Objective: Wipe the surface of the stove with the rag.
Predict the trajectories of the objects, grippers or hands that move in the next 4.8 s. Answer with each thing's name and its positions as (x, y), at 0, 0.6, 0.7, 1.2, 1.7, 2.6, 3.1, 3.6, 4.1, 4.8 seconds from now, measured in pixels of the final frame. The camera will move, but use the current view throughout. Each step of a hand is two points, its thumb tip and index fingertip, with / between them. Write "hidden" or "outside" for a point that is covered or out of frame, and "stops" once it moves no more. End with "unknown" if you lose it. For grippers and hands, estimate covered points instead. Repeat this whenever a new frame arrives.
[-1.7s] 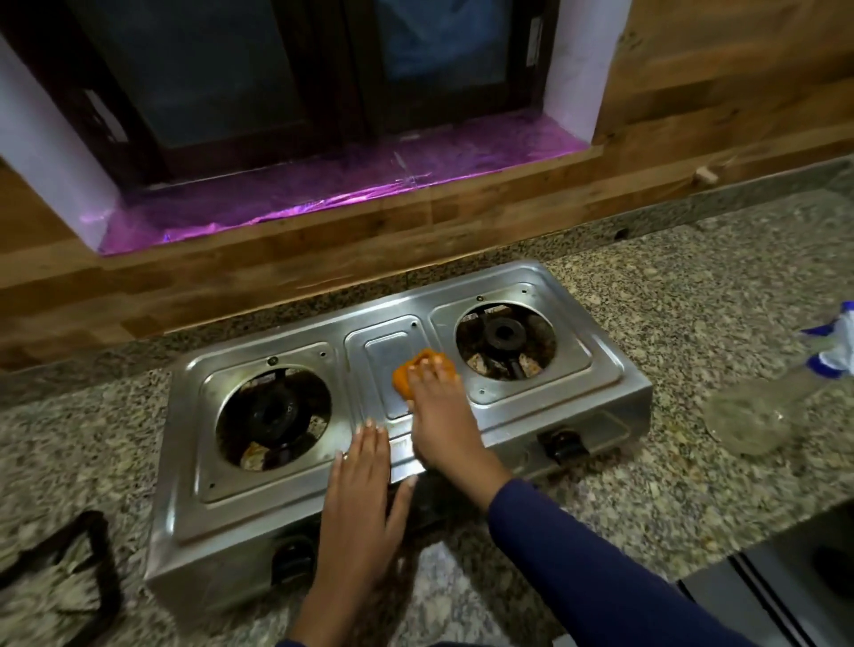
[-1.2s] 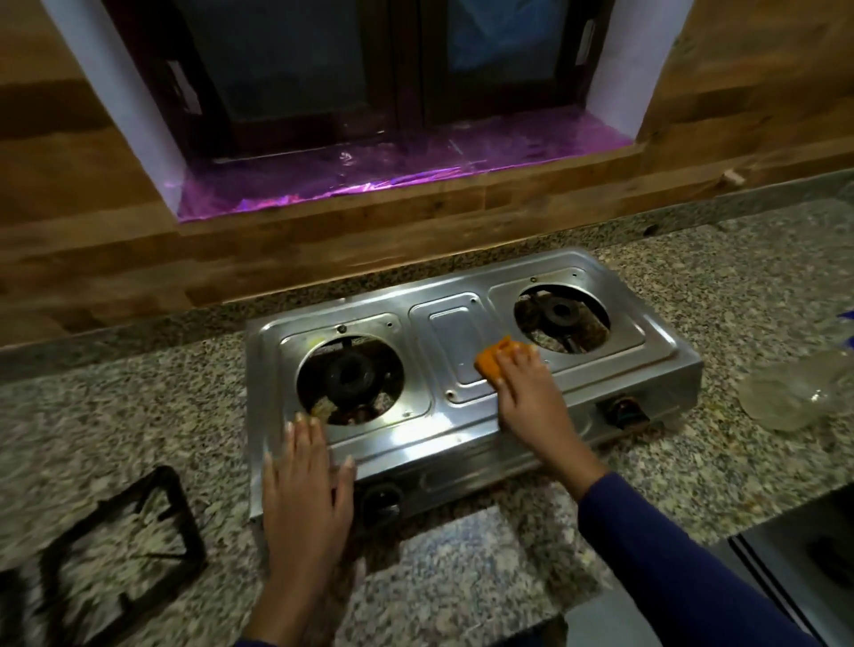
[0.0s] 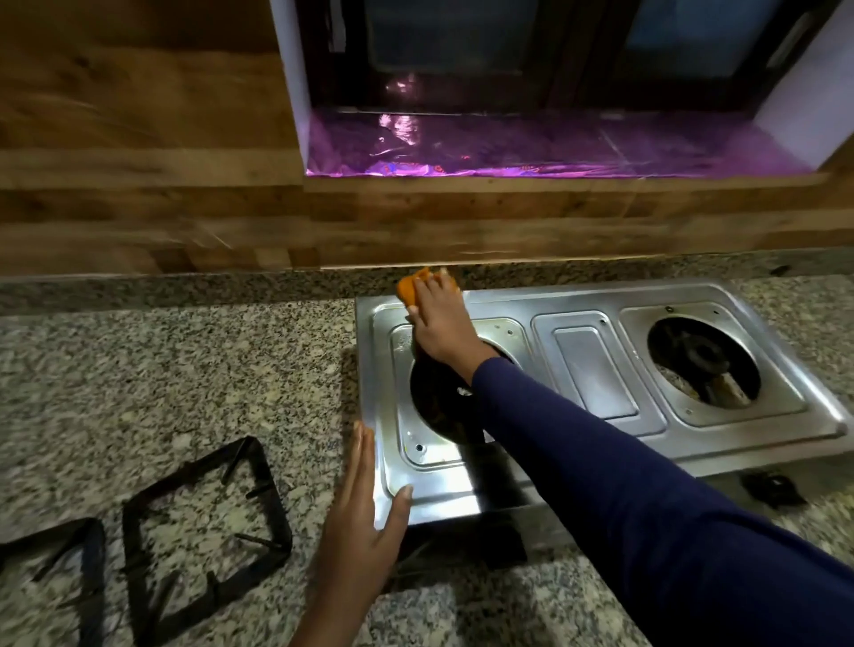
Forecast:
orange rag: (422, 285) (370, 484) (414, 490) (432, 451) (461, 473) (401, 350) (469, 473) (393, 425) (416, 558) (441, 357)
left hand: (411, 491)/(373, 427) (326, 476)/(322, 416) (350, 479)/(349, 418) (329, 476)/(351, 416) (310, 455)/(350, 405) (302, 442)/(342, 404) (289, 436)/(334, 395) (292, 448)/(337, 402) (288, 425)/(333, 392) (391, 426)/(368, 385)
right hand: (411, 307)/(419, 277) (405, 505)/(371, 474) (444, 512)/(413, 484) (436, 489)/(432, 444) (479, 488)/(466, 456) (400, 380)/(397, 364) (484, 471)/(456, 466) (401, 403)/(391, 399) (427, 519)/(405, 516) (452, 315)/(450, 313)

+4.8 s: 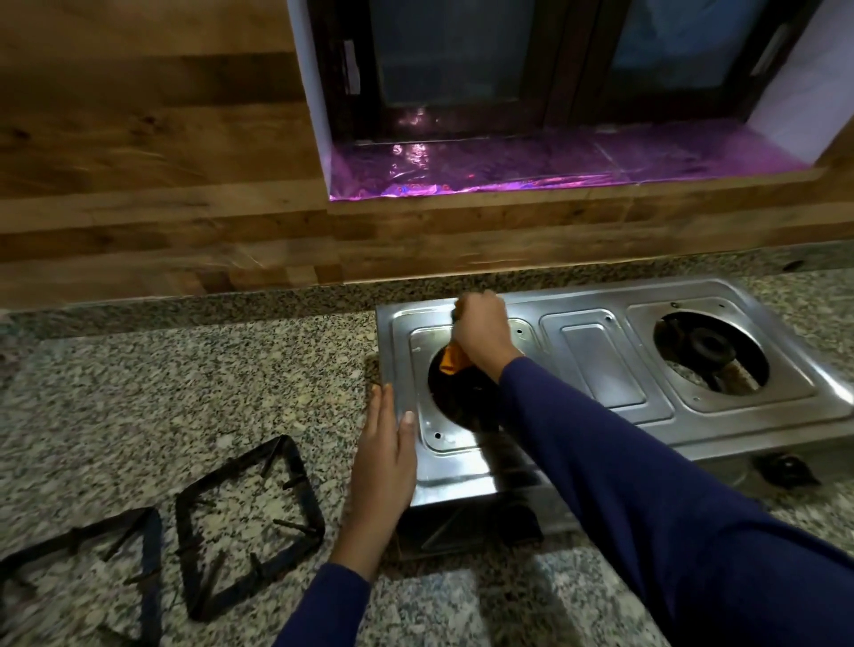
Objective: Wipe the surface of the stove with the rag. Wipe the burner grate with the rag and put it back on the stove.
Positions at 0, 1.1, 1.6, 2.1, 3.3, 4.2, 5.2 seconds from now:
orange rag: (455, 356) (518, 325) (463, 390) (340, 472) (269, 535) (289, 577) (260, 434)
black square burner grate: (248, 526) (248, 526) (248, 526) (248, 526) (251, 523) (259, 521) (229, 510)
left hand: (410, 414)/(389, 380) (412, 414)/(390, 380) (404, 413)/(389, 383) (278, 488)/(304, 456) (191, 587)/(176, 589) (173, 518)/(194, 531) (119, 481)/(146, 504)
right hand: (463, 317)/(461, 316) (531, 324)/(513, 314) (482, 391)/(471, 379) (351, 462)/(330, 447) (279, 546)/(257, 523) (265, 607)/(246, 566) (190, 463)/(198, 406)

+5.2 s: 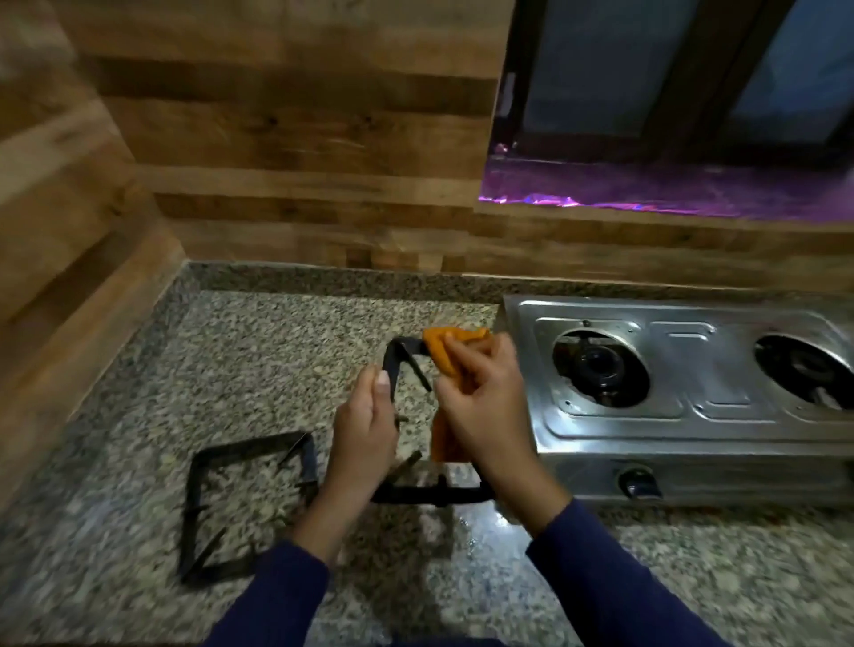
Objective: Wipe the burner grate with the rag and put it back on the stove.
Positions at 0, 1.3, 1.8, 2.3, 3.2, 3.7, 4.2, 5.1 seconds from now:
orange rag: (454, 367) outside outside outside outside outside outside (838, 583)
black square burner grate: (430, 420) outside outside (809, 372) (775, 370) (767, 376) (772, 372) (791, 370)
left hand: (383, 373)/(396, 395) outside outside (844, 342)/(818, 332) (799, 347)/(790, 342) (799, 359)/(788, 355) (825, 370)/(807, 358) (818, 486)/(817, 473)
right hand: (442, 366)/(446, 327) outside outside outside outside outside outside (853, 561)/(833, 551)

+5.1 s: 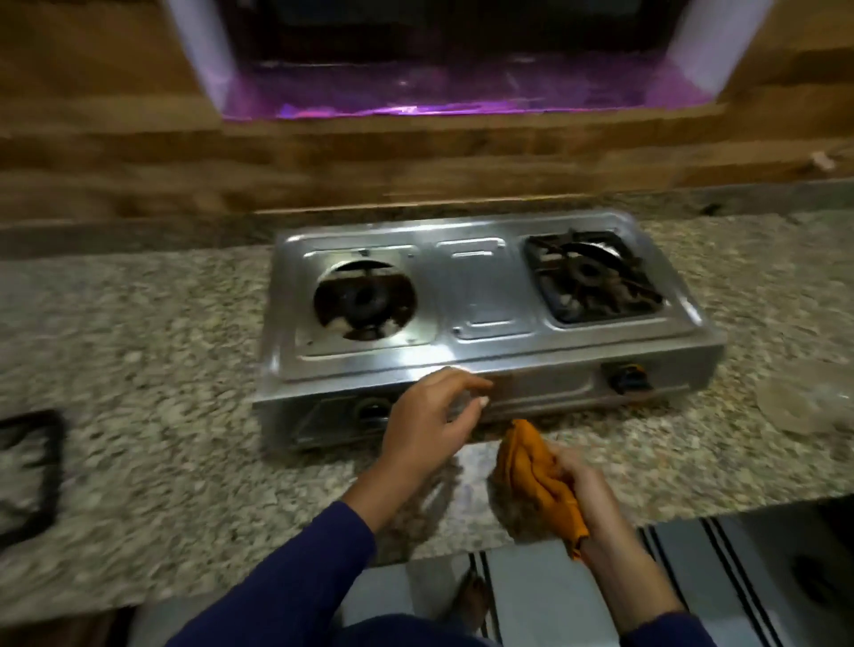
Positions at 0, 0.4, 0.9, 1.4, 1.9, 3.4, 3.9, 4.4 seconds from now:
orange rag: (540, 480) (119, 507) (24, 489) (34, 490) outside (538, 423) (532, 463) (532, 463)
black square burner grate: (20, 478) (20, 478) (39, 490) (60, 467) (81, 342) (436, 324) (425, 343) (353, 302)
left hand: (483, 399)/(489, 385) outside outside outside outside (358, 266)/(384, 294) (344, 296)/(372, 320) (305, 268)/(273, 266)
right hand: (540, 460)/(525, 454) (83, 507)/(76, 493) (1, 529)/outside outside outside (548, 441)/(538, 426) (482, 368)/(477, 350) (401, 302)/(399, 303)

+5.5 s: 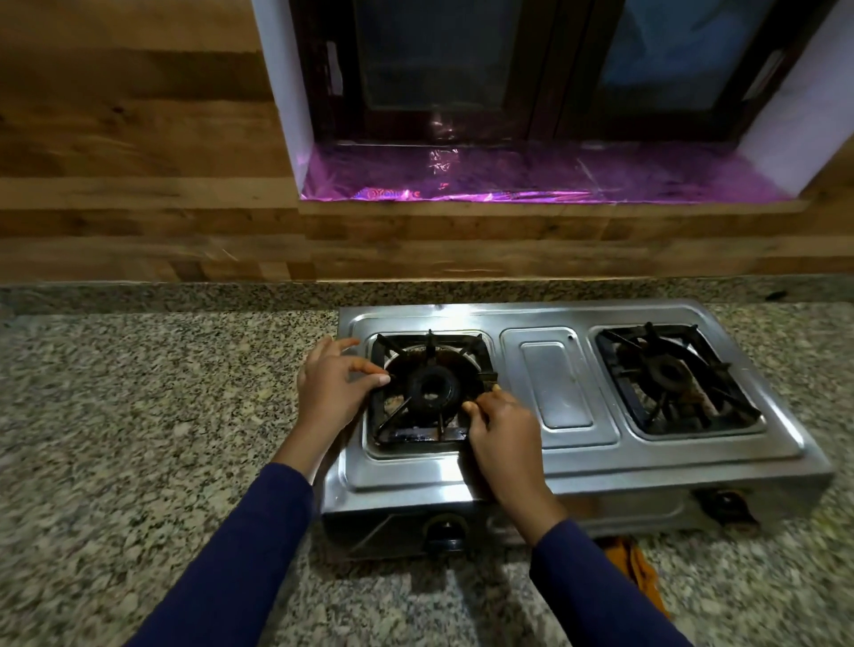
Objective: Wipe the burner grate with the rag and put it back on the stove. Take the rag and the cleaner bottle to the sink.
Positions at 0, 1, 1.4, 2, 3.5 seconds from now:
orange rag: (634, 571) (598, 580) (608, 584) outside outside
left hand: (389, 376)/(385, 373) (511, 525)/(519, 501) (604, 624)/(587, 640) outside outside
right hand: (471, 407)/(475, 421) (593, 572)/(588, 549) (632, 609)/(643, 605) outside unknown

